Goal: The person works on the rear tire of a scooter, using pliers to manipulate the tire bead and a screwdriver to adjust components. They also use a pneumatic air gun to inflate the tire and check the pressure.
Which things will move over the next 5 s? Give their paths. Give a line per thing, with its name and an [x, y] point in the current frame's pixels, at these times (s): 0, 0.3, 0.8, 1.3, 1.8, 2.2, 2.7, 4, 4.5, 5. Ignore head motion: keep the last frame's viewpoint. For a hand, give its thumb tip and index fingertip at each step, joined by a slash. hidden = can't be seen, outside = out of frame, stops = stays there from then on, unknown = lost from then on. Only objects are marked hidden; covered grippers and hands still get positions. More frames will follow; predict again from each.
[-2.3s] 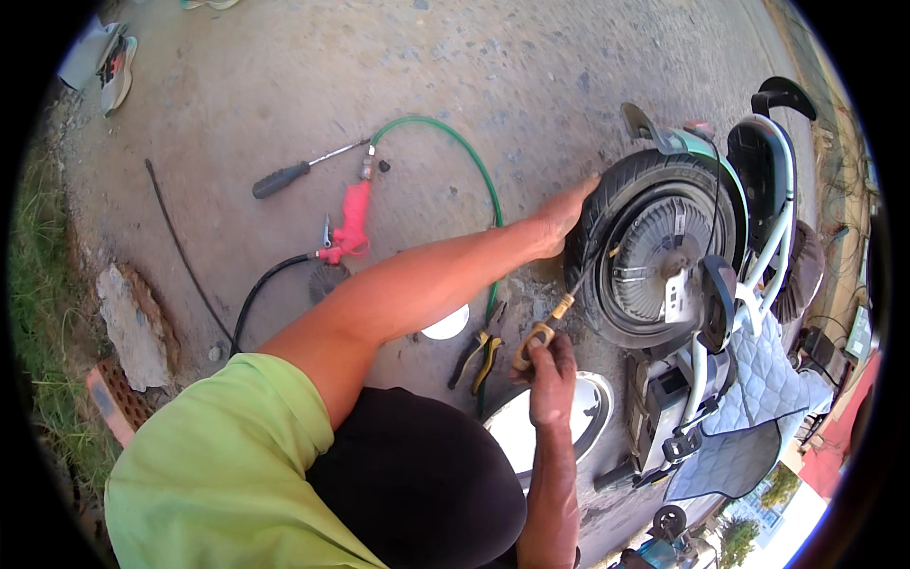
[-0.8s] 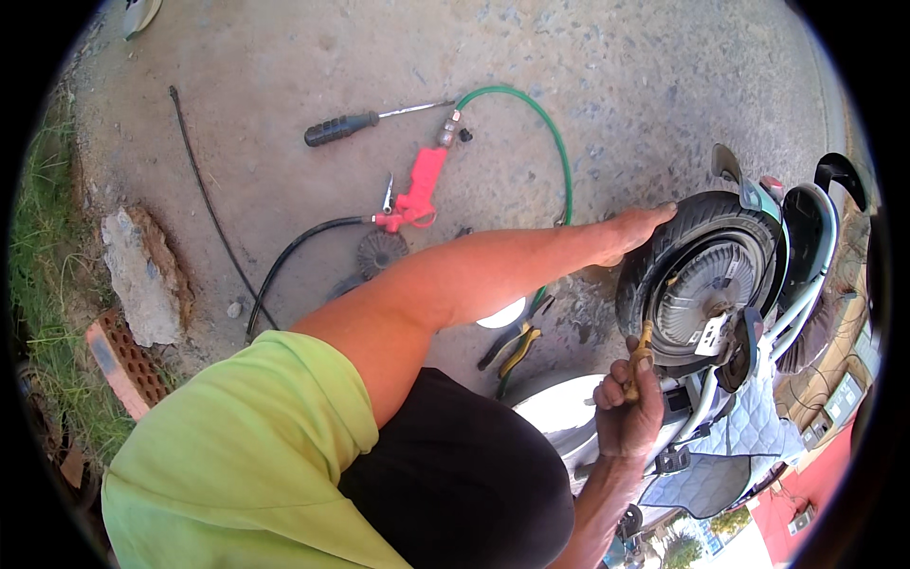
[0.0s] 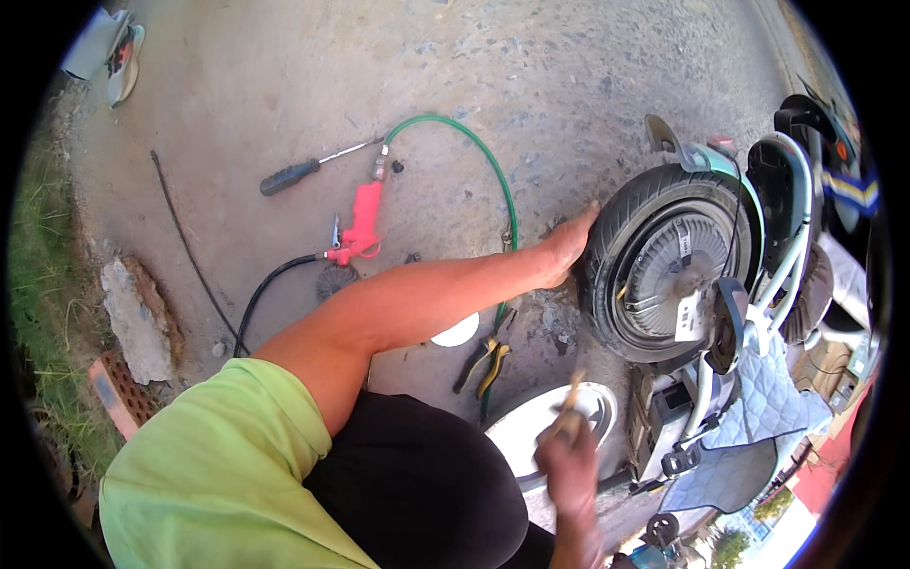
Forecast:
yellow-handled screwdriver: [572, 405] [574, 477] [575, 501] [566, 469] [509, 426] [451, 398] [394, 342] [389, 343] hidden hidden
left hand: [598, 201]/[621, 225] [590, 173]/[611, 196] [537, 122]/[553, 146] [584, 133]/[585, 156] [545, 106]/[561, 139] [489, 103]/[497, 115] [355, 170]/[361, 170] [293, 248]/[293, 228] [326, 218]/[334, 210] [417, 222]/[425, 222]
right hand: [547, 434]/[555, 409] [539, 504]/[546, 482] [531, 527]/[544, 499] [540, 492]/[544, 469] [517, 466]/[509, 445] [464, 451]/[460, 426] [406, 413]/[410, 380] [498, 356]/[503, 331] [527, 410]/[527, 408] [506, 537]/[521, 523]

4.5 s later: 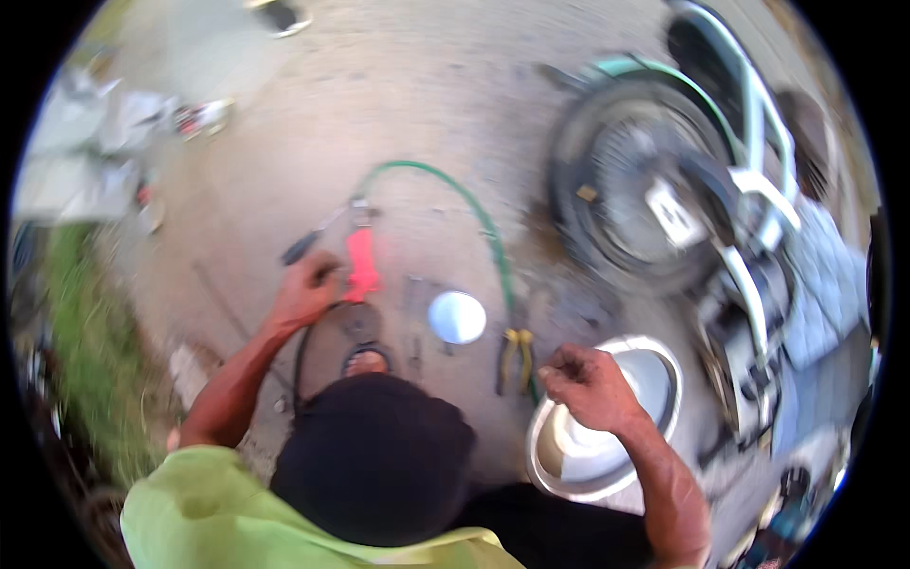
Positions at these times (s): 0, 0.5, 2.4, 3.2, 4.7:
left hand: [333, 274]/[338, 266] [396, 249]/[402, 247] [95, 431]/[116, 407] unknown
right hand: [544, 375]/[549, 376] [564, 519]/[579, 500] outside outside outside

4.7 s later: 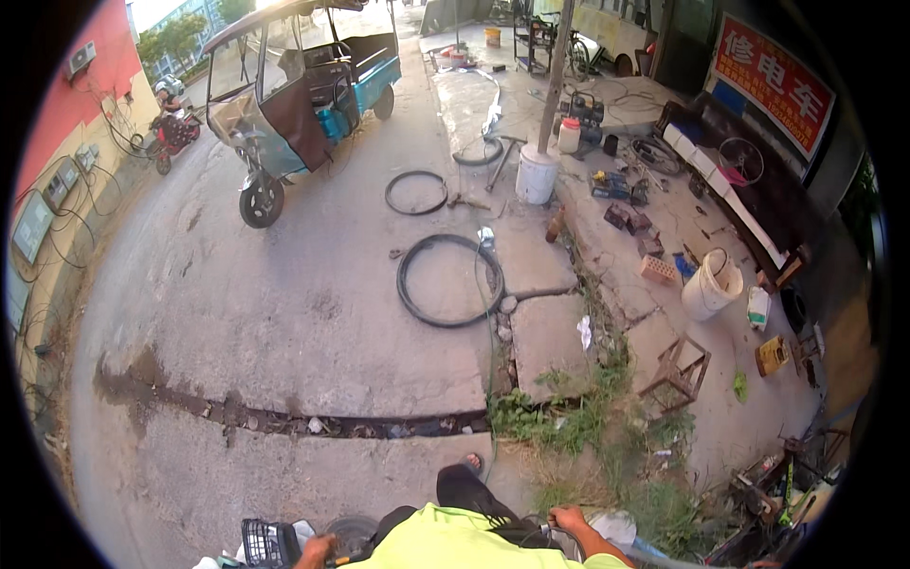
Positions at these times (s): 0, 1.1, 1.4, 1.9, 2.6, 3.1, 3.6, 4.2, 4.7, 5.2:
black power plug with cord: hidden hidden hidden hidden hidden [573, 173] [579, 174] [594, 158] [603, 152] [603, 151]
left hand: [332, 529]/[332, 527] [362, 225]/[363, 228] [363, 294]/[363, 300] [442, 137]/[441, 142] [531, 148]/[529, 153] [570, 176]/[567, 178] [577, 180]/[577, 181] [592, 164]/[594, 165] [598, 157]/[600, 159] [598, 156]/[600, 157]
right hand: [552, 509]/[550, 515] [525, 380]/[521, 384] [546, 268]/[542, 272] [529, 284]/[529, 292] [612, 209]/[610, 212] [601, 190]/[597, 193] [607, 177]/[614, 181] [604, 180]/[610, 181] [605, 173]/[610, 174] [603, 170]/[606, 171]

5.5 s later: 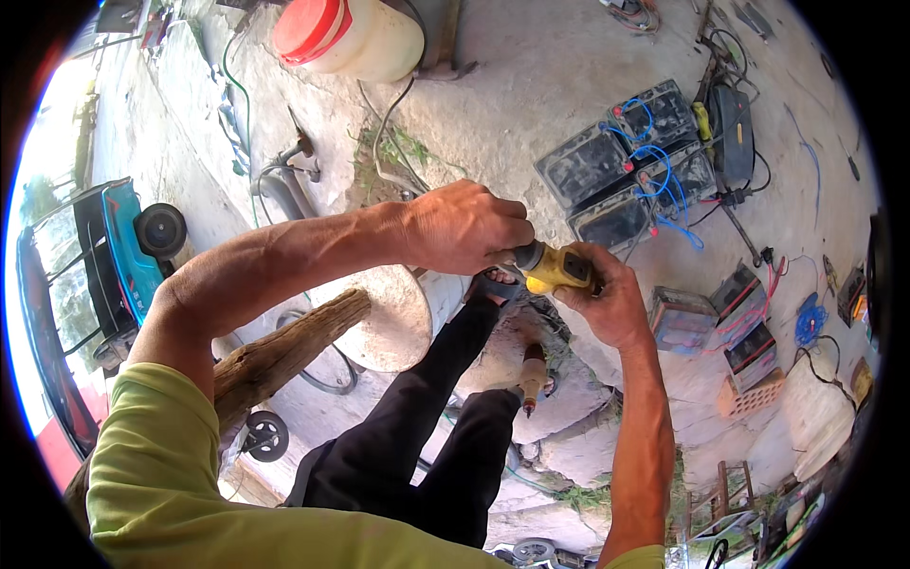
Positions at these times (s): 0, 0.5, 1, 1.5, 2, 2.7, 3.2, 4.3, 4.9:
yellow power socket: [560, 270] [524, 217] [531, 218] hidden hidden hidden hidden hidden hidden
black power plug with cord: [525, 256] [480, 200] hidden hidden hidden hidden hidden hidden hidden
left hand: [507, 255]/[514, 239] [464, 200]/[473, 186] [342, 231]/[351, 220] [529, 487]/[532, 473] [642, 540]/[645, 535] outside outside [667, 544]/[670, 541] [668, 539]/[671, 537]
right hand: [556, 290]/[568, 251] [583, 316]/[612, 281] [480, 557]/[487, 548] outside outside outside outside outside [620, 568]/[621, 566]

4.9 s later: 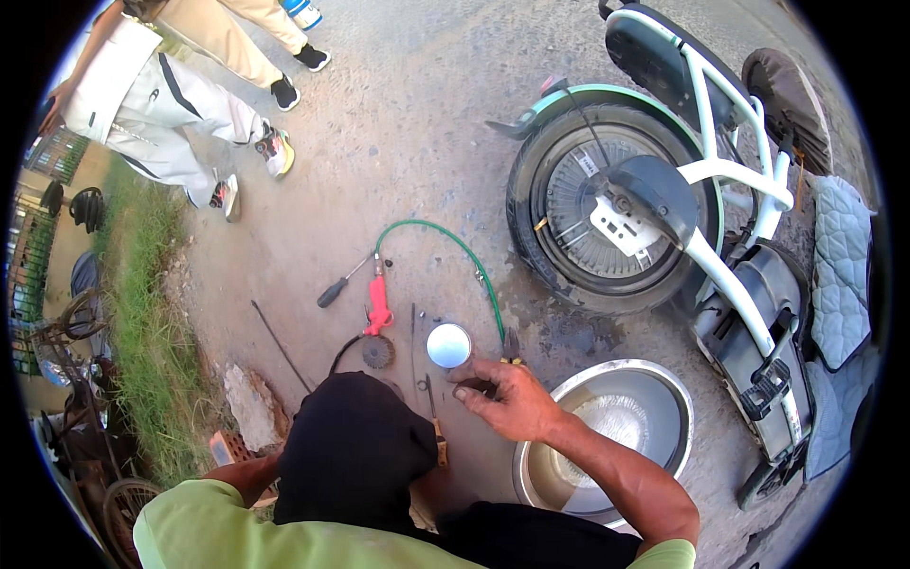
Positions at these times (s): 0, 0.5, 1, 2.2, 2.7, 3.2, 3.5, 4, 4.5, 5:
red air gun with hose: [378, 306] [378, 306] [389, 290] [418, 275] [416, 277] [412, 275] [410, 273] [419, 311] [416, 307] [415, 292]
left hand: [318, 443]/[315, 445] [313, 457]/[311, 459] [235, 325]/[232, 321] [525, 249]/[513, 246] [532, 248]/[516, 245] [529, 238]/[516, 235] [528, 238]/[512, 235] [527, 237]/[511, 233] [529, 233]/[513, 226] [466, 191]/[458, 198]
right hand: [462, 396]/[453, 380] [417, 373]/[413, 359] [381, 322]/[381, 302] [557, 248]/[560, 225] [553, 250]/[558, 223] [545, 247]/[555, 214] [544, 246]/[555, 213] [544, 250]/[555, 214] [541, 248]/[558, 208] [548, 239]/[560, 228]

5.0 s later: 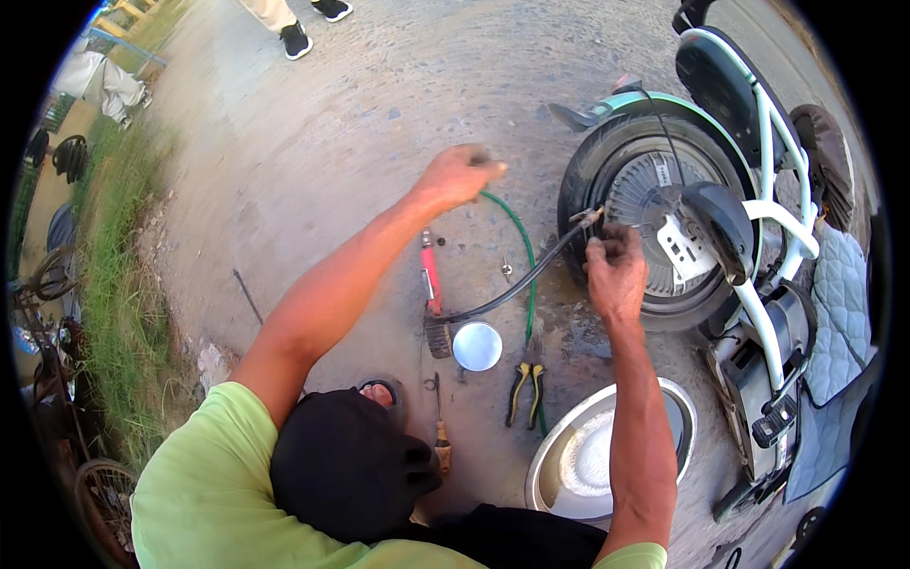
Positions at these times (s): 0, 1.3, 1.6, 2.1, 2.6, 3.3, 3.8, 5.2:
red air gun with hose: [431, 280] [426, 299] [421, 308] [411, 370] [422, 372] [425, 375] [415, 396] [415, 382]
left hand: [506, 174]/[489, 179] [426, 296]/[426, 292] [419, 306]/[419, 301] [413, 378]/[413, 368] [428, 382]/[424, 368] [428, 387]/[422, 376] [412, 404]/[417, 389] [503, 280]/[507, 268]
right hand: [591, 241]/[602, 231] [576, 215]/[570, 230] [580, 213]/[566, 223] [597, 223]/[570, 219] [598, 224]/[573, 218] [597, 226]/[574, 226] [532, 256]/[509, 273] [533, 316]/[545, 300]

